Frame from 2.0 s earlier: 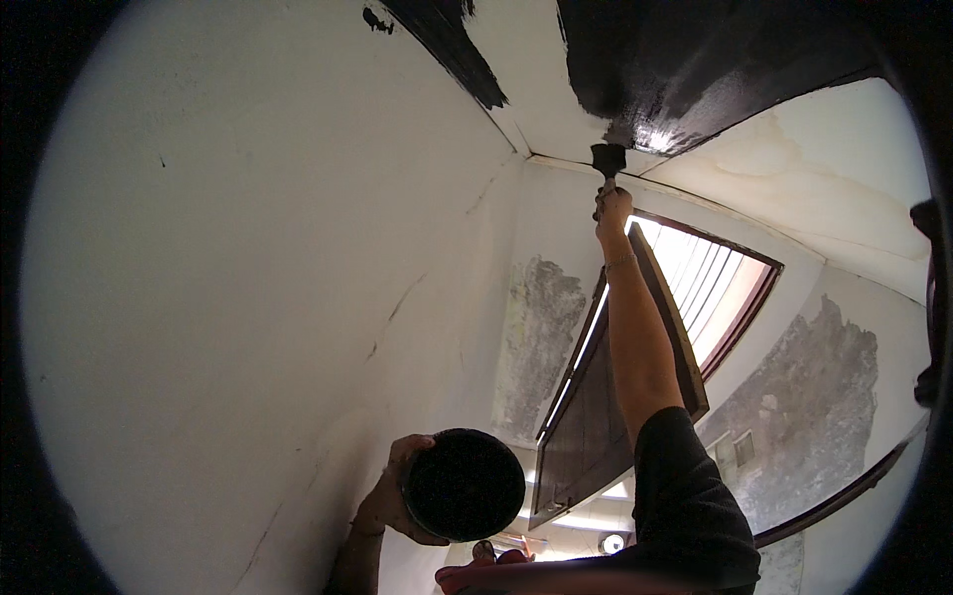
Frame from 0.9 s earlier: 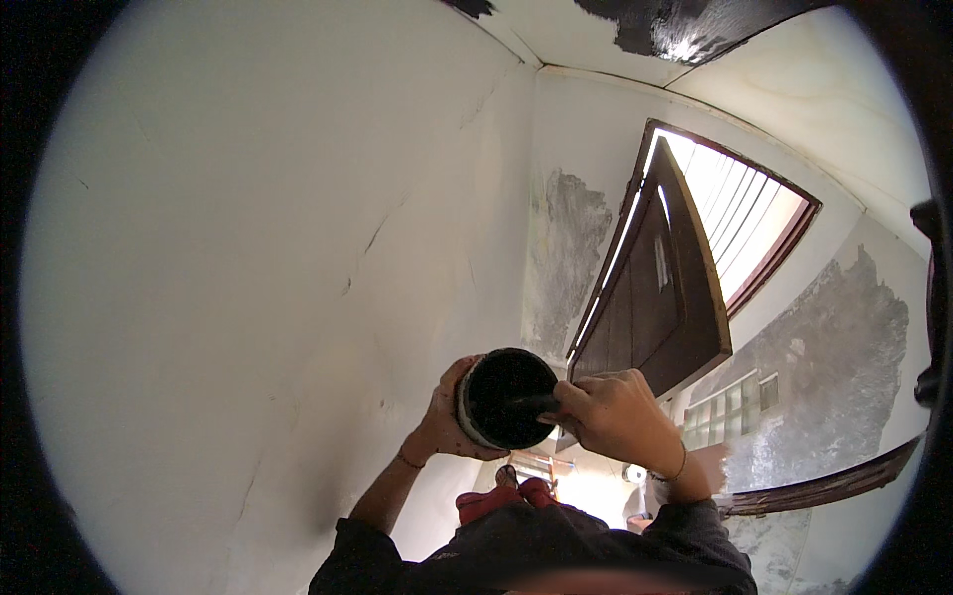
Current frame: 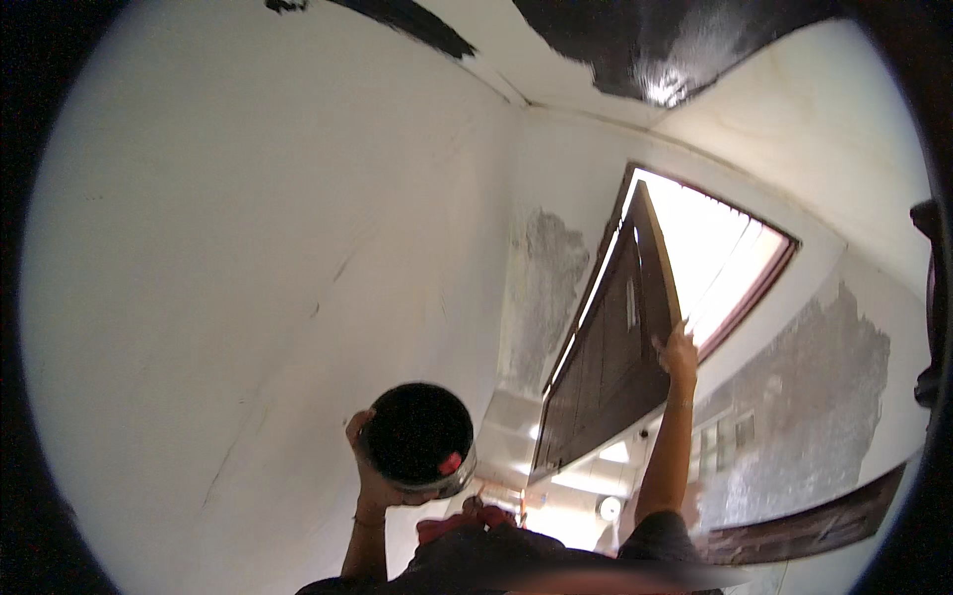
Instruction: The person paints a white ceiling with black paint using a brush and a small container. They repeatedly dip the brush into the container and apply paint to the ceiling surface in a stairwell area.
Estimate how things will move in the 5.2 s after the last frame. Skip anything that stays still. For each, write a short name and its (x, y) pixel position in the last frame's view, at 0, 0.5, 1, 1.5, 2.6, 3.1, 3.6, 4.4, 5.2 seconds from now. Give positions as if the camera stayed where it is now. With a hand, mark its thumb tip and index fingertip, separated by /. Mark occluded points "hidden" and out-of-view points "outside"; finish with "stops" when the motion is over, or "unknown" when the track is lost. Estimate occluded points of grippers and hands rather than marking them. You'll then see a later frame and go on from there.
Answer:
paintbrush with red-tipped handle: (441, 461) (459, 460) (477, 467) (474, 462) (505, 431) (516, 404) (529, 398) (547, 403) (537, 376)
small round container of black paint: (420, 440) (436, 456) (447, 460) (437, 454) (483, 434) (489, 434) (500, 428) (501, 422) (470, 409)
brown wooden door with metal handle: (615, 345) (614, 340) (605, 351) (587, 326) (506, 420) stops
left hand: (443, 504)/(369, 409) (464, 506)/(384, 429) (477, 506)/(394, 440) (480, 500)/(390, 444) (509, 471)/(448, 424) (514, 472)/(453, 419) (525, 473)/(467, 409) (523, 467)/(469, 401) (495, 457)/(427, 384)
right hand: (652, 336)/(689, 319) (644, 334)/(678, 316) (605, 329)/(639, 301) (563, 311)/(589, 281) (511, 441)/(508, 411) (508, 412)/(515, 393) (521, 400)/(531, 383) (555, 413)/(562, 406) (576, 390)/(597, 383)

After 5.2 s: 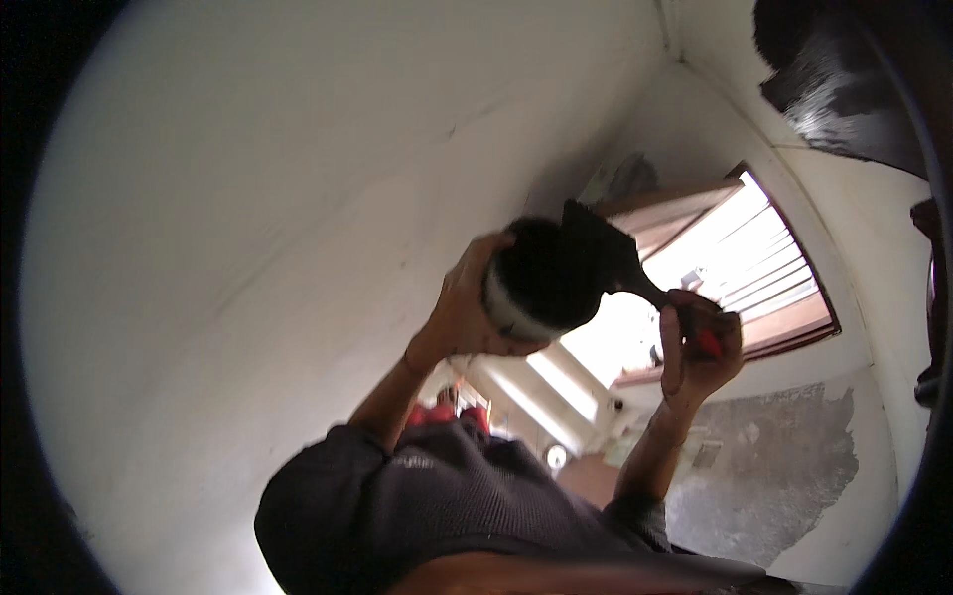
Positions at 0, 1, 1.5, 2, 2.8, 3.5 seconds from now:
paintbrush with red-tipped handle: (633, 275) (780, 8) hidden (698, 4) hidden outside
small round container of black paint: (541, 281) (470, 300) (459, 296) (450, 298) stops
left hand: (538, 344)/(509, 235) (457, 366)/(428, 234) (428, 367)/(418, 231) (417, 365)/(418, 234) (406, 359)/(408, 233) (411, 358)/(421, 233)
right hand: (664, 307)/(686, 311) (805, 101)/(782, 59) outside (690, 11)/(666, 14) outside outside

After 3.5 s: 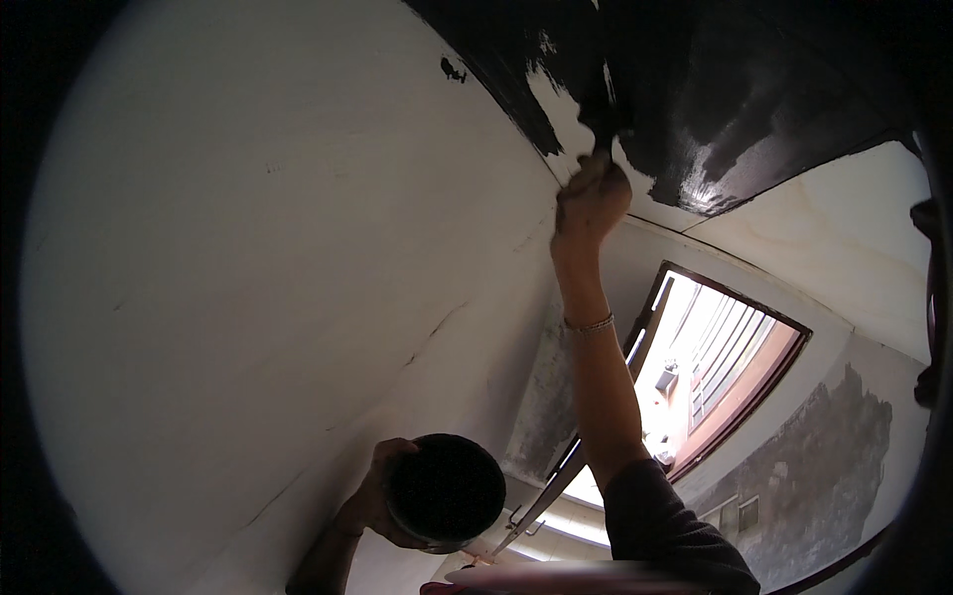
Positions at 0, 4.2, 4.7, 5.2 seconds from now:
paintbrush with red-tipped handle: (605, 128) (539, 109) (557, 144) (504, 90)
right hand: (594, 154)/(577, 171) (528, 143)/(521, 172) (547, 178)/(548, 197) (500, 122)/(493, 159)

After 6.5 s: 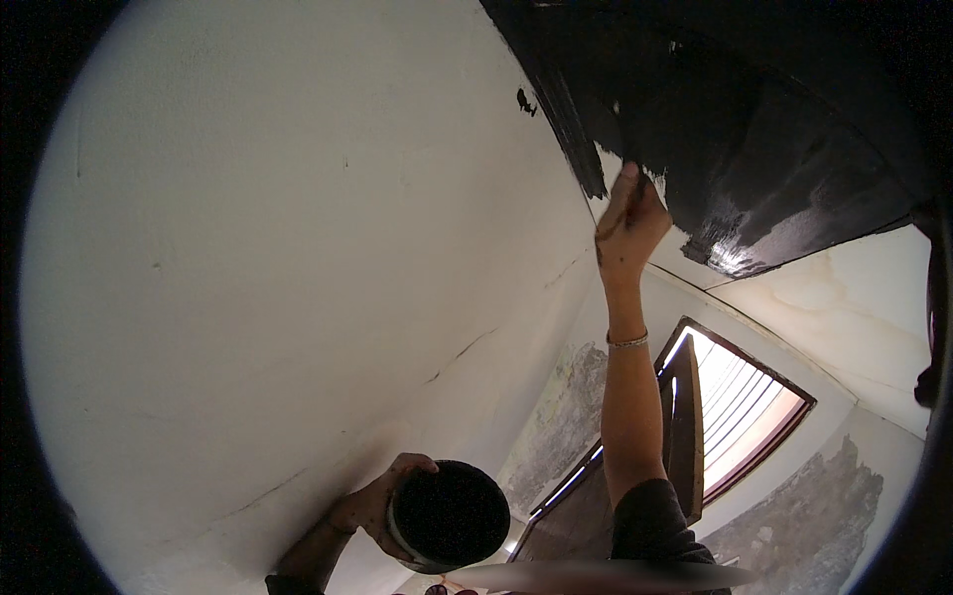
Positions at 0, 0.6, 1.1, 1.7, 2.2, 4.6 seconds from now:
paintbrush with red-tipped handle: (636, 134) (616, 155) (597, 143) (638, 142) (632, 152) (630, 256)
right hand: (626, 171)/(615, 207) (602, 184)/(593, 216) (583, 176)/(581, 202) (625, 171)/(613, 206) (623, 177)/(608, 214) (625, 262)/(613, 277)

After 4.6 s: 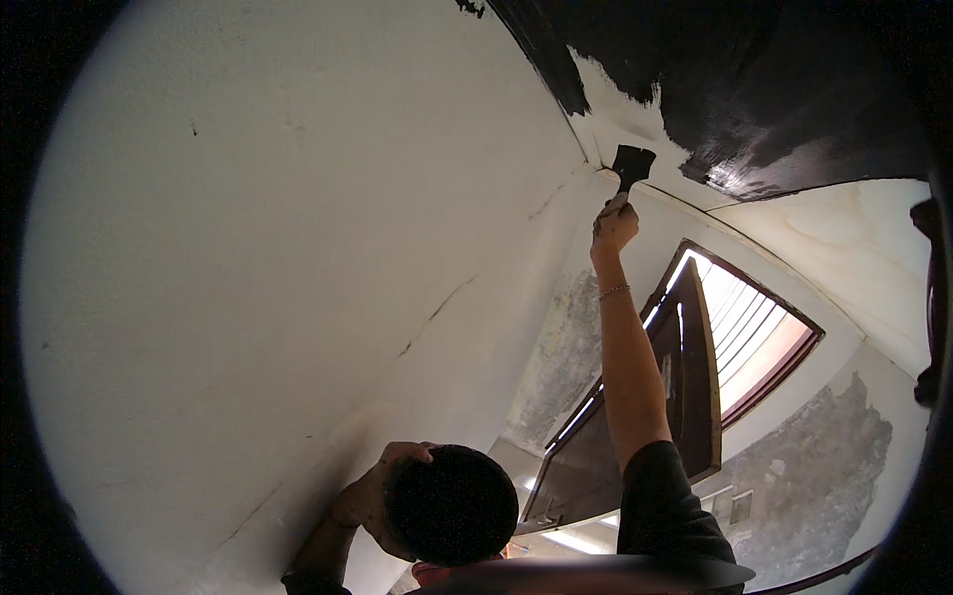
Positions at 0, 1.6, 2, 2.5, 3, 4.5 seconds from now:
paintbrush with red-tipped handle: (628, 177) (631, 91) (638, 151) (605, 371) (579, 498) (643, 470)
small round container of black paint: hidden hidden hidden (464, 485) (528, 486) (595, 473)
right hand: (623, 183)/(610, 201) (627, 142)/(608, 177) (637, 181)/(630, 202) (634, 397)/(639, 413) (612, 521)/(619, 510) (644, 476)/(657, 469)

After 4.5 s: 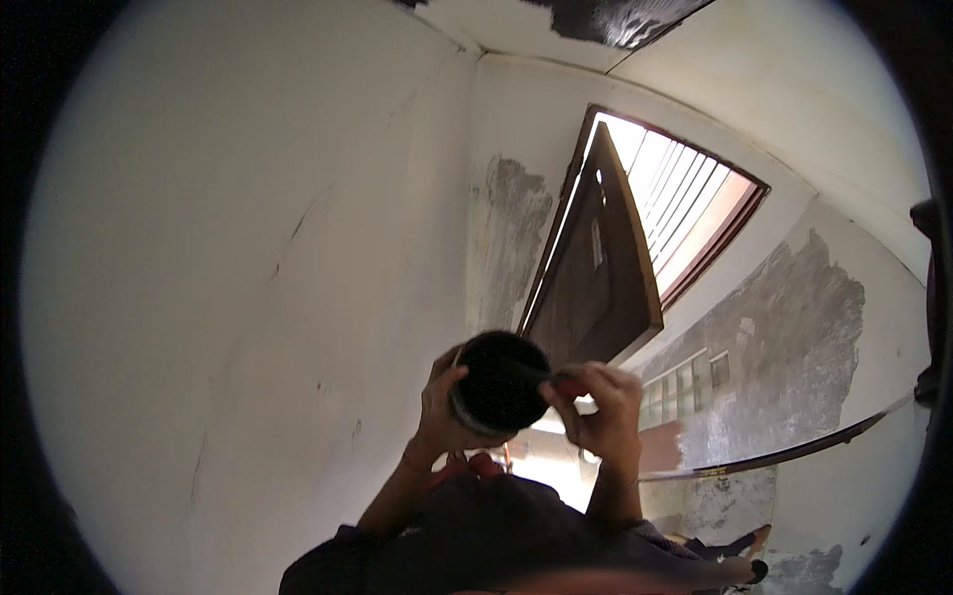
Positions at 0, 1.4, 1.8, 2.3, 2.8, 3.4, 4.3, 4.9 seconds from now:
paintbrush with red-tipped handle: (539, 378) (573, 367) (598, 358) (607, 353) (583, 364) (596, 337) (556, 111) (559, 68)
small round container of black paint: (499, 384) (528, 375) (525, 368) (528, 367) (498, 372) (500, 364) (385, 403) (397, 395)
left hand: (513, 430)/(471, 365) (540, 428)/(505, 352) (541, 417)/(502, 344) (541, 414)/(501, 343) (516, 417)/(464, 346) (512, 415)/(468, 347) (407, 457)/(337, 383) (353, 392)/(355, 362)
right hand: (541, 385)/(556, 375) (588, 393)/(604, 371) (652, 348)/(651, 348) (667, 348)/(657, 356) (643, 377)/(627, 380) (630, 383)/(604, 375) (559, 126)/(551, 127) (557, 74)/(557, 78)

